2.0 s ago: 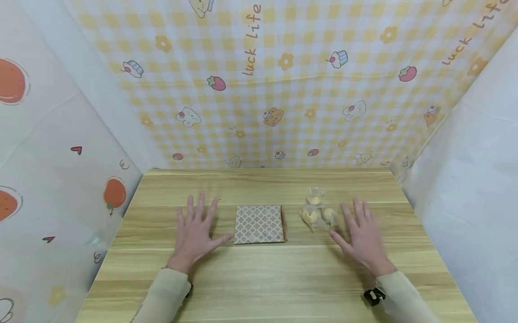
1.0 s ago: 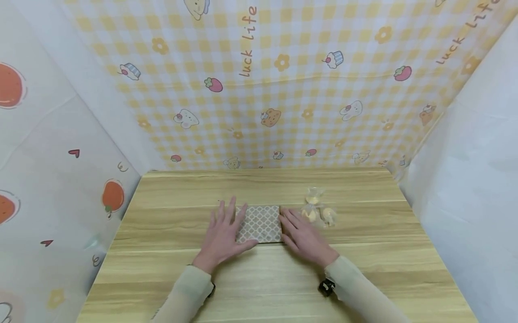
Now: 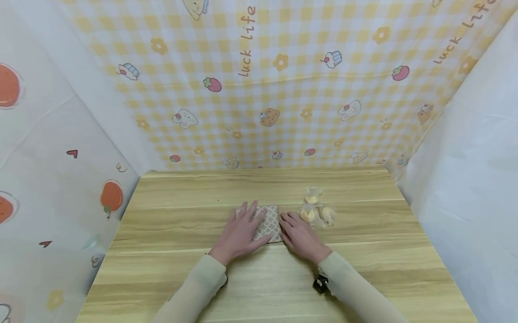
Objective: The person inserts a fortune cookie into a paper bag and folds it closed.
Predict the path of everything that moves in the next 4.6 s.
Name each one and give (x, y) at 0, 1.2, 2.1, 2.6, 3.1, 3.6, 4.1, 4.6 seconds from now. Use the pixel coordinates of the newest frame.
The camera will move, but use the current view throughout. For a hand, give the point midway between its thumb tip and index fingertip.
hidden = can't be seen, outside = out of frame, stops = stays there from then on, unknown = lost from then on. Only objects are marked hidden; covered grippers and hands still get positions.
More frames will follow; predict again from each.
left hand: (265, 224) (276, 237) (274, 234) (271, 232) (273, 228) stops
right hand: (277, 229) (277, 230) (277, 229) (278, 231) (282, 229) (300, 218) stops

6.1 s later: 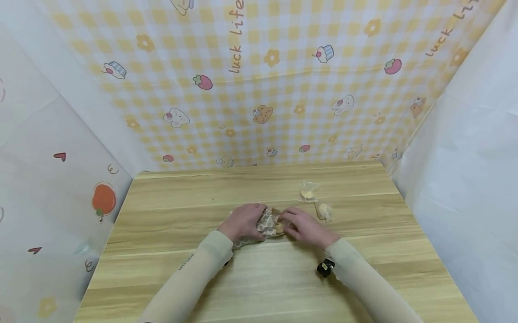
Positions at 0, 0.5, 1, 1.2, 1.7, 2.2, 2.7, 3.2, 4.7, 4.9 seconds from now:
right hand: (278, 228) (274, 227) (270, 228) (268, 229) (265, 230) (264, 233) (264, 233) (267, 239) stops

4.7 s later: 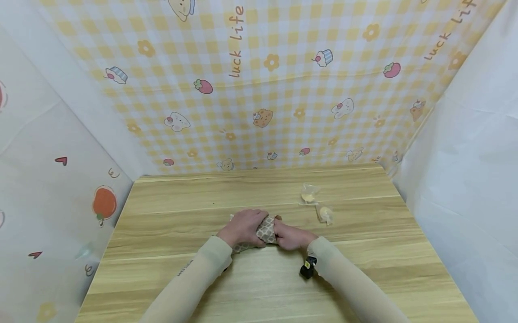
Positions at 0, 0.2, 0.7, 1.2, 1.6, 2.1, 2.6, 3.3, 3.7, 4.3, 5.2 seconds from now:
wrapped fortune cookie: (308, 196) (308, 196) (308, 196) (308, 196) (308, 196) (308, 196) (302, 197) (299, 199) (297, 202) (296, 214) (289, 226)
right hand: (268, 243) (267, 241) (267, 235) (291, 207) (307, 194) (302, 195) (297, 199) (298, 199) (295, 202) (289, 213) (283, 229)

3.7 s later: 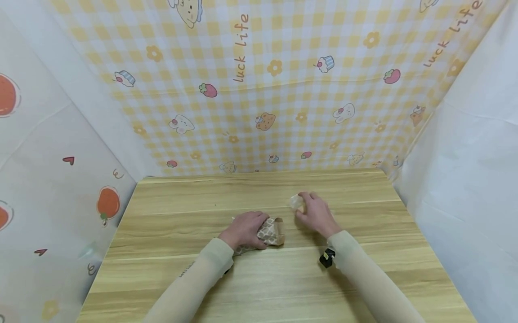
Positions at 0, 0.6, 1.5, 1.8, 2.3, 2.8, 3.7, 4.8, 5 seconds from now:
wrapped fortune cookie: (299, 204) (297, 216) (290, 228) (289, 228) (287, 229) (282, 228) (278, 225) hidden hidden
right hand: (296, 204) (291, 215) (284, 231) (284, 233) (283, 233) (279, 231) (274, 232) (269, 236) (266, 235)

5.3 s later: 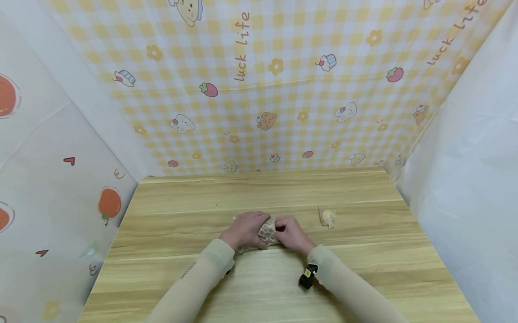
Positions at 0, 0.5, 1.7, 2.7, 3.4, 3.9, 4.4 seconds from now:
right hand: (271, 237) (271, 240) (267, 239) (271, 232) (300, 217) (321, 211) (326, 213)

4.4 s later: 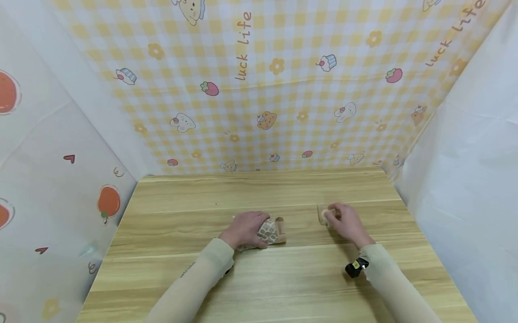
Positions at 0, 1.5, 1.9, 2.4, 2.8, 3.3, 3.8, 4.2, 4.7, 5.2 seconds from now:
wrapped fortune cookie: (327, 216) (293, 223) (284, 227) (279, 227) hidden hidden hidden hidden hidden hidden
right hand: (325, 212) (290, 224) (282, 229) (277, 233) (271, 234) (267, 234) stops

